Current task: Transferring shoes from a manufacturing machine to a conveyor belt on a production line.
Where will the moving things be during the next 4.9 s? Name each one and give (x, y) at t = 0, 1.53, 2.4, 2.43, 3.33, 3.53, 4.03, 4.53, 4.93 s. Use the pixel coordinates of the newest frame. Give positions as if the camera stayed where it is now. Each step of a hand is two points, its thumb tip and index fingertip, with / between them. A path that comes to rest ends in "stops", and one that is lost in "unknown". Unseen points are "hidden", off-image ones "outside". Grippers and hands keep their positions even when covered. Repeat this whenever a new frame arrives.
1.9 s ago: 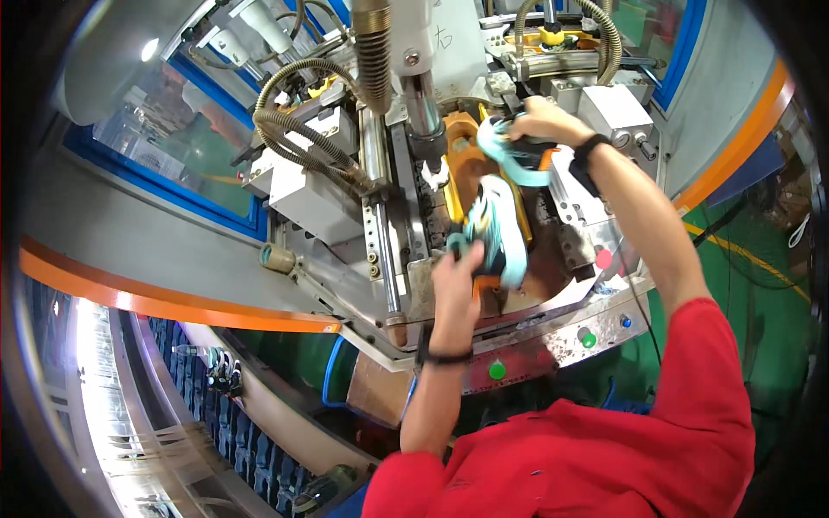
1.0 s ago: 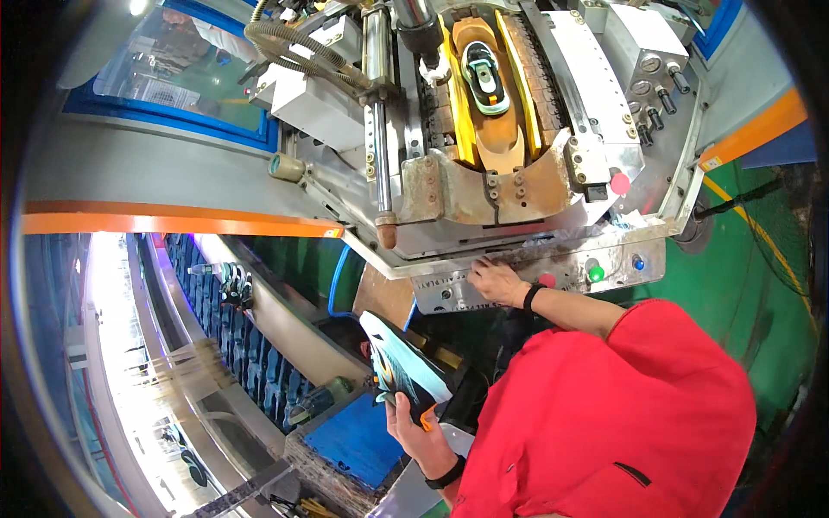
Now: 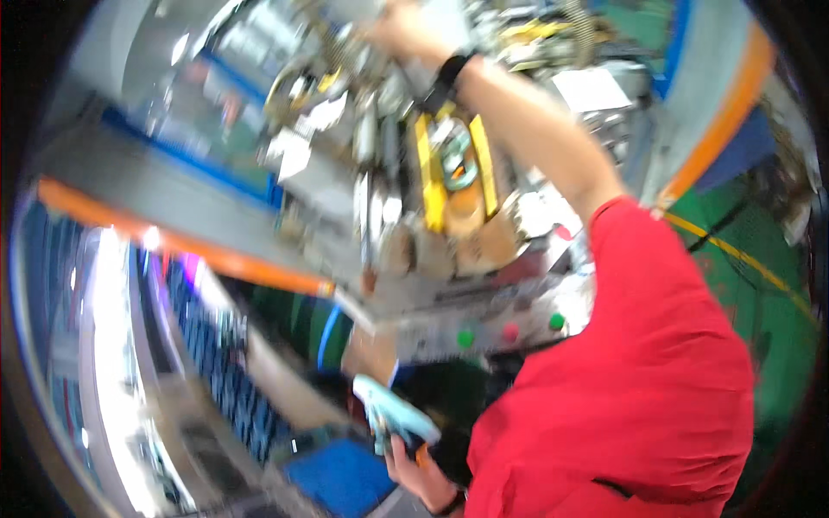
black and mint sneaker: (394, 417) (469, 338) outside outside outside outside hidden hidden hidden
black and mint sneaker: hidden hidden hidden hidden outside outside outside (392, 397) (589, 183)
black and mint sneaker: hidden hidden hidden hidden hidden hidden hidden (499, 239) (493, 152)
left hand: (420, 439)/(392, 432) (462, 375)/(453, 360) outside outside outside outside outside (396, 387)/(387, 360) (497, 177)/(471, 179)

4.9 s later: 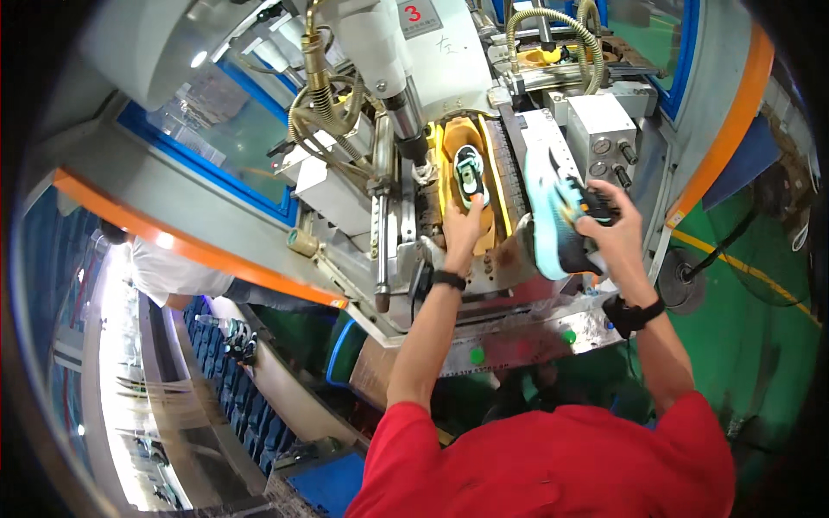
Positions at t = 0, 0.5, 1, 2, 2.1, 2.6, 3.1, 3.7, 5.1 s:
black and mint sneaker: (565, 211) (522, 141) (457, 176) (455, 169) (455, 169) (455, 169) hidden hidden hidden
black and mint sneaker: (470, 176) (461, 192) (325, 384) (369, 410) (372, 413) (391, 467) outside outside hidden
left hand: (480, 200)/(455, 202) (469, 208)/(467, 203) (343, 425)/(340, 413) (376, 437)/(378, 427) (380, 439)/(382, 429) (418, 479)/(411, 472) outside outside (505, 320)/(477, 292)
right hand: (581, 223)/(589, 187) (527, 132)/(538, 112) (454, 170)/(458, 145) (371, 23)/outside (362, 25)/outside (430, 47)/(435, 40) (237, 311)/(225, 293) (185, 514)/outside (529, 309)/(529, 268)

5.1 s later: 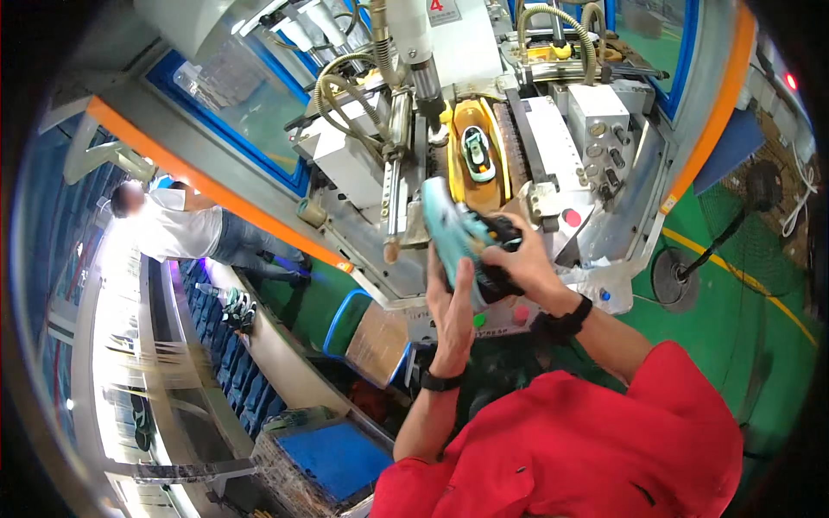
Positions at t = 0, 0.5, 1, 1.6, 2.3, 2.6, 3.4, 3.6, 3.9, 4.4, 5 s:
black and mint sneaker: (466, 241) (561, 132) (475, 144) (447, 150) (447, 150) (447, 150) (447, 150) (447, 150) (447, 150) hidden hidden
black and mint sneaker: (477, 153) (469, 141) (405, 228) (359, 387) (381, 446) (384, 433) (412, 464) (418, 467) (418, 455) (408, 449) (408, 447)
left hand: (459, 260)/(439, 241) (487, 153)/(464, 151) (409, 279)/(406, 265) (373, 427)/(377, 421) (423, 480)/(393, 475) (416, 462)/(394, 460) (437, 481)/(429, 478) (441, 483)/(431, 479) (437, 469)/(430, 465) (433, 466)/(424, 463) (434, 463)/(422, 461)
right hand: (483, 253)/(487, 220) (590, 151)/(602, 133) (477, 136)/(487, 125) (479, 247)/(473, 236) (460, 310)/(454, 303) (461, 314)/(459, 303) (461, 314)/(456, 295) stops

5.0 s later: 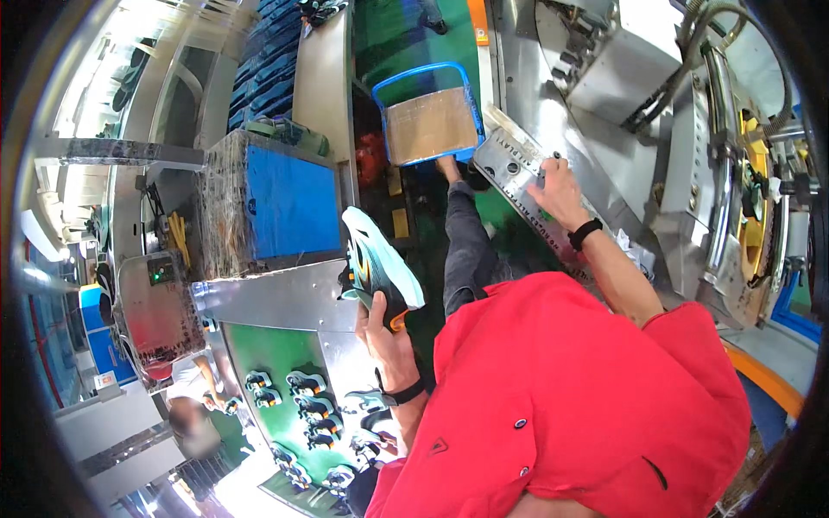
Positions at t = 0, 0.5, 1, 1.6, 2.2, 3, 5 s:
black and mint sneaker: (378, 267) (374, 301) (340, 356) (320, 355) (321, 355) hidden (302, 364)
black and mint sneaker: hidden hidden (111, 283) (111, 283) (111, 261) (255, 162) (692, 86)
black and mint sneaker: (754, 192) (754, 192) (754, 192) (754, 192) (754, 192) (754, 192) (415, 173)
left hand: (378, 296)/(367, 281) (378, 326)/(374, 316) (339, 363)/(338, 365) (327, 349)/(320, 367) (328, 351)/(322, 369) (217, 200)/(266, 153) (403, 204)/(407, 197)
right hand: (532, 187)/(546, 167) (540, 173)/(548, 158) (193, 96)/(170, 92) (107, 296)/(97, 312) (109, 262)/(102, 251) (230, 59)/(253, 51) (574, 135)/(577, 133)

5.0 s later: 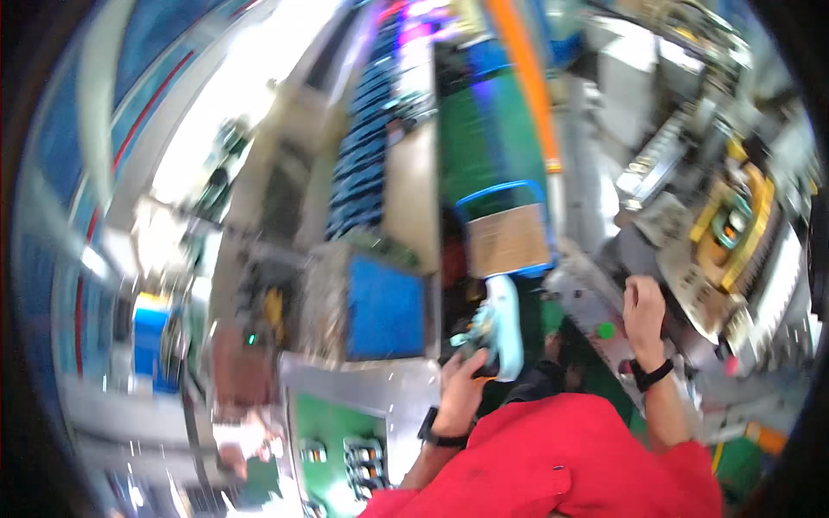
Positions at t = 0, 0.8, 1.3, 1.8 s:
black and mint sneaker: (495, 329) (367, 427) (310, 431) (296, 433)
left hand: (483, 354)/(486, 346) (392, 422)/(394, 420) (329, 429)/(333, 432) (326, 429)/(315, 440)
right hand: (631, 287)/(633, 284) (433, 239)/(431, 231) (169, 286)/(157, 303) (184, 311)/(177, 326)

